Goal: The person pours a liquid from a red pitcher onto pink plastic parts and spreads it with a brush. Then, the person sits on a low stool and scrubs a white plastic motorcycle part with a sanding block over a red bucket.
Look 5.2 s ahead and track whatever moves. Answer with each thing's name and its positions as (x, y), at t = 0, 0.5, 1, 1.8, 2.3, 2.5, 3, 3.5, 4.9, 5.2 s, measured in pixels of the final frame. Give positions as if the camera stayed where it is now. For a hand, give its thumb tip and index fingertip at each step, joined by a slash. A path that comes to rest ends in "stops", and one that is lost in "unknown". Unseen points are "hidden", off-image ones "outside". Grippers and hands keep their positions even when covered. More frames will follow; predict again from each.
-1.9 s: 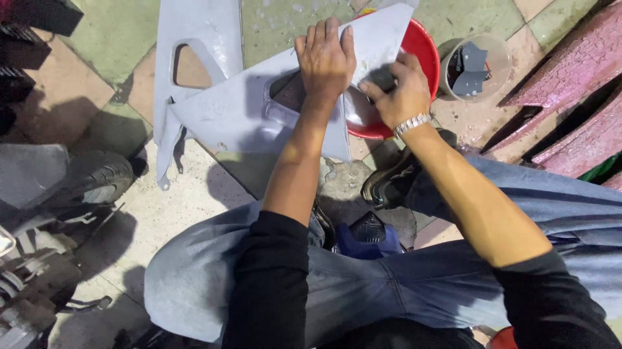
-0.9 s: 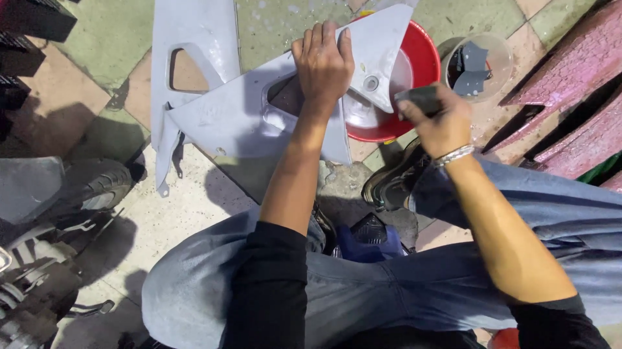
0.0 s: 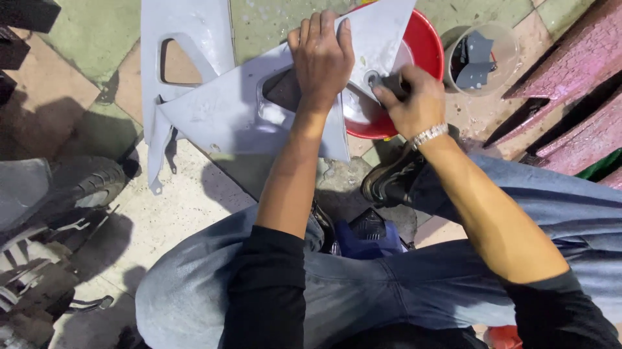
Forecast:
white plastic motorcycle fairing panel: (251, 95) (250, 97) (248, 97) (249, 96) (250, 99) (248, 98) (250, 101) (253, 100) (257, 98) (269, 89)
dark gray sanding block: (394, 85) (390, 78) (383, 78) (377, 70) (396, 81) (402, 91) (405, 111) (412, 112) (401, 109) (422, 99)
left hand: (346, 21)/(335, 16) (345, 20)/(333, 14) (342, 22)/(331, 15) (334, 19)/(328, 19) (334, 21)/(327, 19) (333, 21)/(325, 15) (334, 25)/(325, 17) (337, 26)/(329, 18) (341, 31)/(334, 26) (350, 25)/(343, 21)
right hand: (379, 92)/(396, 88) (374, 86)/(391, 78) (366, 88)/(382, 81) (362, 77)/(381, 71) (377, 88)/(400, 89) (387, 100)/(400, 97) (389, 116)/(398, 110) (384, 113)/(410, 114) (391, 113)/(390, 110) (421, 96)/(424, 86)

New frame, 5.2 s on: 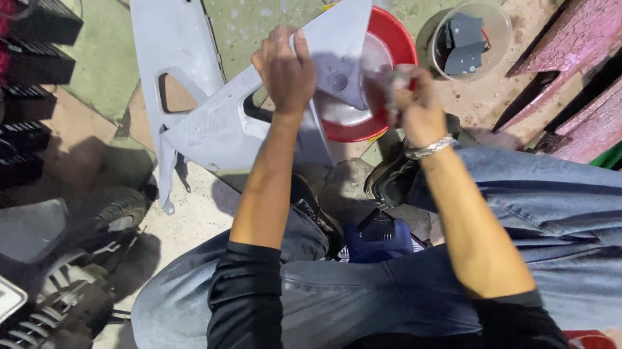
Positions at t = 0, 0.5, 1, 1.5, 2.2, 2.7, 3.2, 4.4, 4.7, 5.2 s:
white plastic motorcycle fairing panel: (240, 111) (276, 89) (277, 87) (276, 89) (276, 92) (269, 95) (269, 95) (267, 98) (265, 97) (255, 99)
dark gray sanding block: (398, 87) (389, 79) (393, 98) (385, 53) (386, 9) outside (399, 80) (416, 91) (391, 73) (380, 61)
left hand: (301, 35)/(297, 31) (320, 18)/(314, 19) (320, 16)/(315, 23) (323, 24)/(317, 27) (321, 26)/(312, 27) (313, 24)/(305, 28) (314, 24)/(305, 27) (313, 25)/(305, 31) (312, 22)/(304, 27) (310, 20)/(303, 23)
right hand: (396, 85)/(400, 73) (380, 99)/(398, 65) (380, 103)/(388, 70) (353, 92)/(387, 40) (354, 72)/(393, 2) outside (401, 97)/(396, 68) (425, 97)/(415, 86) (390, 101)/(388, 69) (367, 118)/(384, 50)

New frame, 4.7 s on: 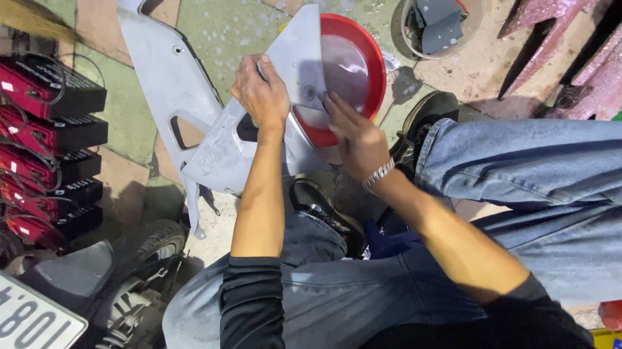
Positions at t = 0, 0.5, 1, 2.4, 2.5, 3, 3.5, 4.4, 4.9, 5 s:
white plastic motorcycle fairing panel: (232, 128) (224, 130) (223, 127) (221, 132) (221, 131) (219, 130) (221, 135) (225, 132) stops
dark gray sanding block: (329, 103) (317, 94) (317, 97) (320, 102) (318, 99) (320, 74) (315, 25) (326, 111) (319, 104) (319, 102)
right hand: (333, 128)/(325, 100) (314, 144)/(316, 85) (312, 153)/(314, 85) (326, 117)/(328, 88) (326, 115)/(326, 82) (329, 89)/(331, 57) (321, 34)/(324, 5) (340, 126)/(325, 101) (337, 122)/(322, 96) (338, 121)/(320, 95)

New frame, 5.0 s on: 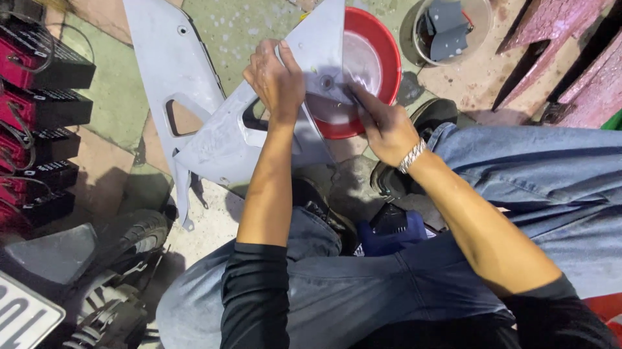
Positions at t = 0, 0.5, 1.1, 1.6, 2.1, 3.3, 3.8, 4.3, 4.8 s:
white plastic motorcycle fairing panel: (237, 117) (237, 117) (233, 123) (230, 118) (224, 114) (296, 90) (302, 106) (279, 119) (279, 133)
dark gray sanding block: (350, 93) (330, 56) (321, 47) (330, 84) (373, 73) (392, 30) (374, 51) (296, 99) (286, 60)
left hand: (283, 45)/(283, 45) (287, 48)/(285, 47) (286, 47)/(282, 41) (279, 39)/(265, 42) (194, 39)/(190, 70) (216, 64)/(241, 60) (258, 99)/(252, 94) (259, 113)/(250, 108) (266, 119)/(256, 110)
right hand: (368, 113)/(353, 86) (315, 115)/(334, 52) (315, 113)/(314, 39) (345, 112)/(329, 92) (379, 82)/(377, 68) (399, 45)/(389, 21) (369, 57)/(371, 51) (276, 141)/(288, 95) (279, 98)/(287, 54)

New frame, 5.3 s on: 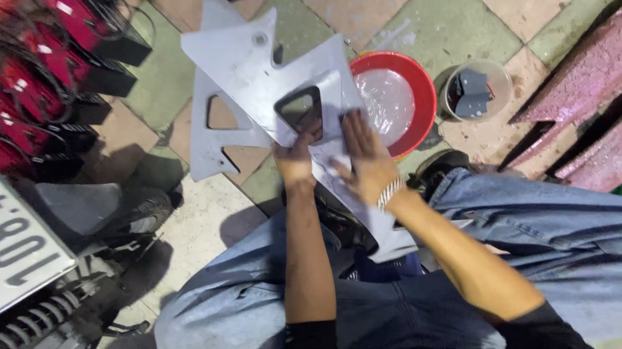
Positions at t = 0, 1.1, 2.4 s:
white plastic motorcycle fairing panel: (328, 141) (325, 153) (344, 139)
dark gray sanding block: (350, 118) (353, 117) (361, 129)
left hand: (311, 137)/(306, 130) (312, 135)/(297, 116) (357, 168)/(338, 112)
right hand: (327, 161)/(344, 118) (332, 155)/(349, 115) (346, 165)/(350, 131)

